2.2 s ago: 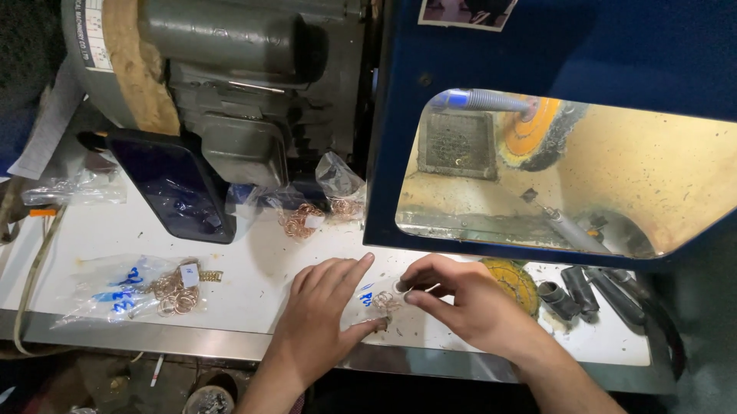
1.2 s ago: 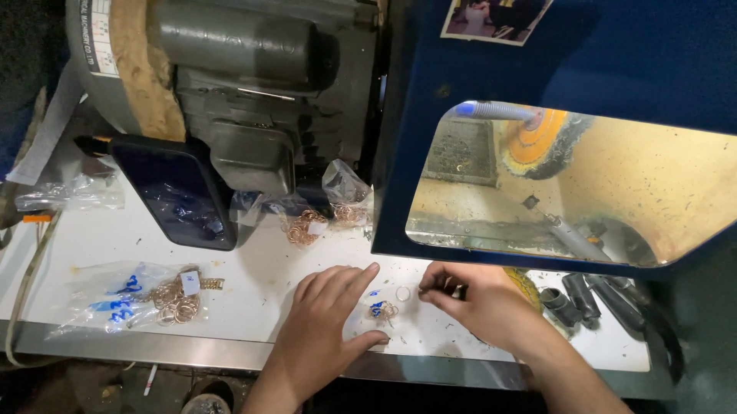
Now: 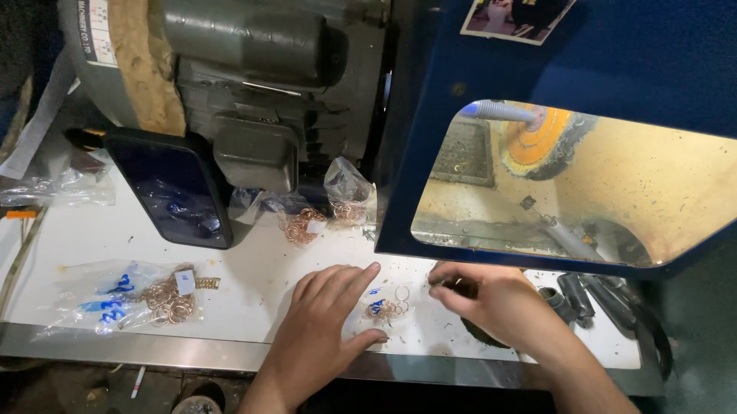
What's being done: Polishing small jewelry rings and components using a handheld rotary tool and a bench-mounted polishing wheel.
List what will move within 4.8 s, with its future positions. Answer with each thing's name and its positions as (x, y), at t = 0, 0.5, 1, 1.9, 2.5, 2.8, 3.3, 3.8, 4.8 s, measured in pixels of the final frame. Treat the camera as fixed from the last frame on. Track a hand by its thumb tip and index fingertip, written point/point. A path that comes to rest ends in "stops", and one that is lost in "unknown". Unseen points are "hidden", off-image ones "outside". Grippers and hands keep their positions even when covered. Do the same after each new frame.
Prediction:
small cluster of copper rings: (435, 287) (445, 278) (447, 279) (406, 298) (399, 308) (399, 308) (399, 308) hidden hidden
small copper ring: hidden hidden hidden hidden hidden hidden (424, 295) (402, 305) hidden
left hand: (382, 338)/(377, 267) (383, 336)/(377, 267) (381, 336)/(377, 266) (383, 337)/(379, 266) (381, 338)/(379, 272) (381, 337)/(380, 272) (380, 341)/(380, 272) (380, 335)/(378, 269) (375, 348)/(370, 280)
right hand: (436, 294)/(431, 293) (458, 292)/(458, 269) (450, 284)/(449, 283) (415, 295)/(409, 280) (410, 297)/(400, 286) (415, 294)/(413, 278) (431, 294)/(425, 290) (413, 312)/(408, 301) (406, 341)/(423, 253)

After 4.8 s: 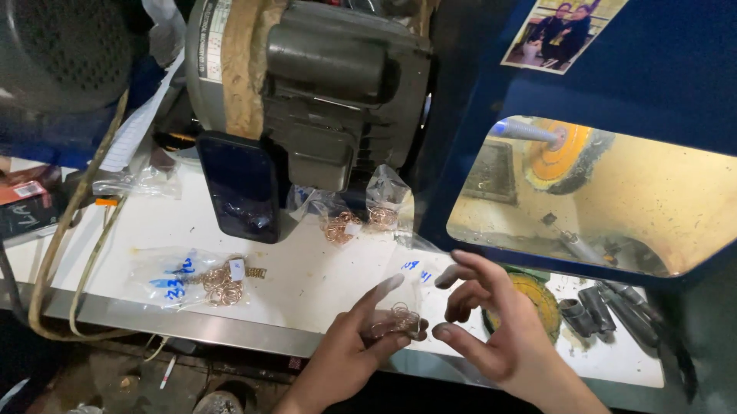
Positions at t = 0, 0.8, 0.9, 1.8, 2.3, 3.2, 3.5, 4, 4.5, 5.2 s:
clear plastic bag of copper rings: (403, 301) (461, 292) (468, 299) (361, 211) stops
clear plastic bag marked 33: (334, 222) (334, 222) (333, 219) (301, 326) (383, 320) (497, 310) (497, 308) (501, 310) (523, 307) (565, 322)
bunch of copper rings: (340, 228) (340, 228) (340, 227) (297, 338) (376, 338) (465, 308) (464, 296) (488, 310) (519, 309) (549, 318)
left hand: (408, 337)/(403, 277) (344, 283)/(326, 243) (352, 271)/(329, 229) (282, 354)/(292, 331) (385, 352)/(382, 327) (498, 320)/(467, 271) (478, 317)/(441, 260) (489, 303)/(472, 291) (516, 292)/(500, 302) (572, 311)/(606, 291)
right hand: (438, 330)/(455, 252) (479, 317)/(473, 303) (485, 318)/(478, 309) (398, 248)/(393, 227) (450, 293)/(429, 266) (573, 306)/(538, 296) (563, 328)/(556, 323) (559, 328)/(554, 321) (579, 330)/(583, 332) (608, 339)/(611, 333)

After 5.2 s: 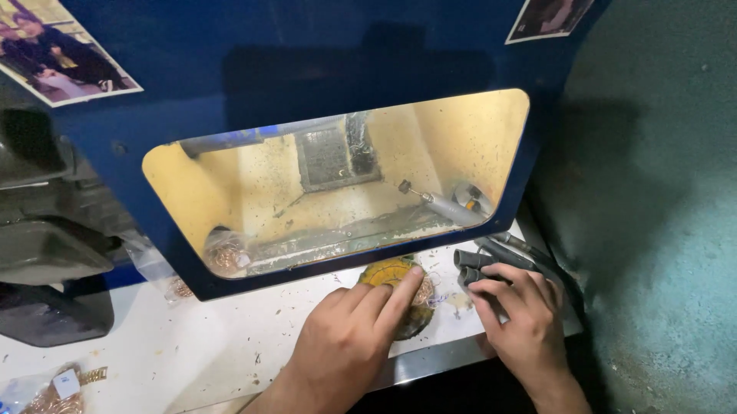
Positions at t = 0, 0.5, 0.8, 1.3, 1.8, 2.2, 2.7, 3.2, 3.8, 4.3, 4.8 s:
clear plastic bag marked 33: (432, 293) (440, 288) (440, 290) (415, 284) (420, 292) (376, 304) (296, 349) (349, 338) (339, 355) (198, 340) (179, 335)
bunch of copper rings: (423, 292) (427, 289) (439, 292) (436, 290) (444, 283) stops
black rubber finger guard: (470, 278) (470, 278) (470, 278) (470, 278) (470, 278) (470, 278) (470, 278) (470, 278) (470, 278) (485, 288) (494, 291)
left hand: (394, 301)/(416, 268) (368, 302)/(418, 255) (375, 293)/(417, 259) (386, 295)/(392, 257) (416, 294)/(417, 285) (352, 311)/(352, 299) (265, 343)/(268, 336) (318, 334)/(323, 327) (274, 373)/(280, 379) (142, 413)/(173, 387) (195, 391)/(214, 365)
right hand: (477, 294)/(475, 289) (478, 296)/(478, 290) (424, 304)/(434, 266) (425, 280)/(424, 274) (435, 286)/(434, 281) (500, 301)/(507, 284) (389, 351)/(388, 333) (393, 359)/(396, 316) (419, 338)/(415, 348) (466, 306)/(468, 298) (488, 305)/(500, 288)

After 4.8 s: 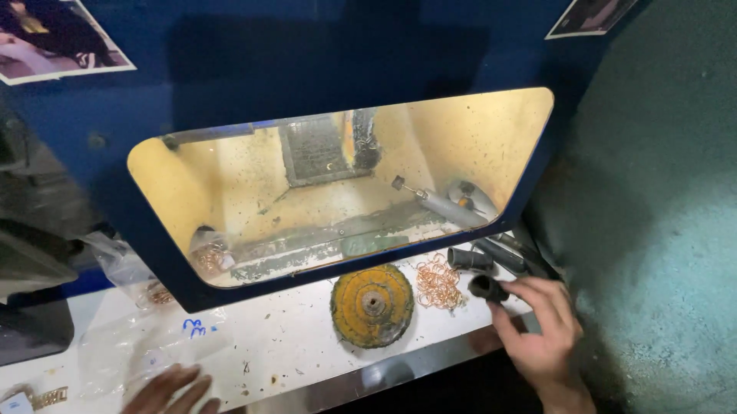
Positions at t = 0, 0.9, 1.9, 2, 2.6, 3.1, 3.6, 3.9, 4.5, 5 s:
black rubber finger guard: (489, 289) (375, 386) (343, 406) (343, 405) (346, 403) (348, 401) (353, 376) (332, 383) (369, 366) (349, 390)
black rubber finger guard: (470, 261) (470, 261) (399, 326) (381, 351) (382, 390) (331, 374) (346, 332) (323, 339) (350, 326) (334, 348)
small copper ring: hidden hidden hidden hidden hidden hidden (466, 275) (462, 276) (394, 320) (362, 310)
left hand: (174, 404)/(194, 374) (379, 396)/(389, 330) (340, 413)/(353, 343) outside/(360, 367) (380, 385)/(390, 356) (320, 381)/(332, 345) (367, 365)/(358, 320) (353, 367)/(343, 327) (363, 367)/(352, 318) (353, 382)/(339, 326)
right hand: (488, 304)/(500, 287) (487, 280)/(497, 255) (410, 343)/(415, 326) (397, 362)/(401, 348) (415, 378)/(405, 386) (451, 316)/(462, 287) (465, 282)/(470, 262) (470, 285)/(465, 275) (401, 318)/(394, 312) (392, 315)/(385, 304)

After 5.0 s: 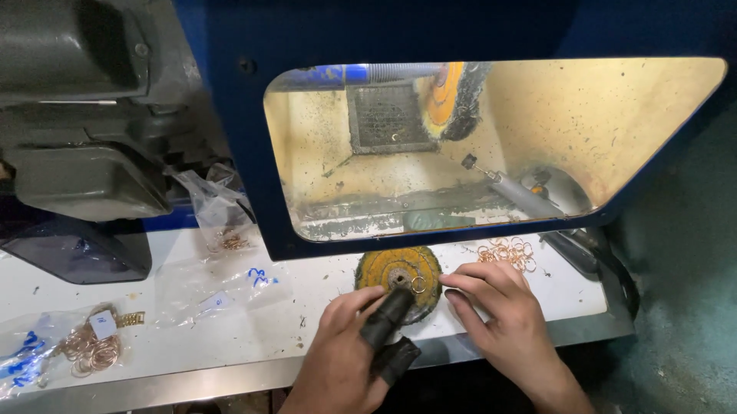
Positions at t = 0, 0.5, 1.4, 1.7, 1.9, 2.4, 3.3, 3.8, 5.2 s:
black rubber finger guard: (396, 360) (409, 363) (402, 348) stops
black rubber finger guard: (387, 317) (394, 309) stops
small copper ring: (419, 284) (423, 310) (412, 325) stops
small copper ring: hidden hidden hidden hidden hidden hidden (532, 272) (426, 289) (423, 314)
left hand: (404, 353)/(396, 296) (411, 361)/(405, 308) (387, 340)/(401, 308) (393, 335)/(399, 319) (405, 333)/(399, 318) (401, 331)/(403, 313) (413, 331)/(400, 316) (406, 334)/(404, 308) (381, 340)/(395, 316)
right hand: (450, 294)/(444, 282) (429, 312)/(432, 294) (413, 328)/(420, 326) (413, 329)/(421, 325) (418, 326)/(421, 327) (447, 326)/(423, 316) (532, 275)/(541, 271) (440, 292)/(432, 282) (433, 318)/(433, 320)

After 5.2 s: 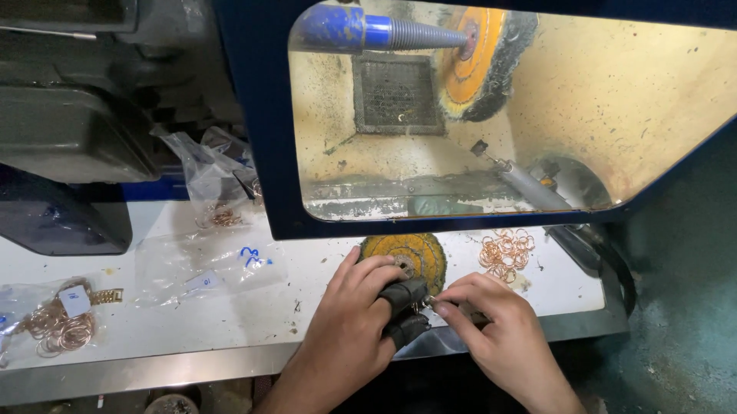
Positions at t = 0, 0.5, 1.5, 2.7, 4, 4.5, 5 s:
left hand: (384, 327)/(399, 303) (381, 327)/(395, 306) (390, 321)/(398, 303) (386, 326)/(398, 306) (383, 328)/(396, 307) (382, 329)/(388, 314) (389, 328)/(396, 310)
right hand: (439, 306)/(438, 308) (435, 303)/(427, 297) (426, 319)/(437, 303) (426, 317)/(444, 304) (426, 316)/(443, 302) (421, 313)/(445, 285) (458, 282)/(468, 259)

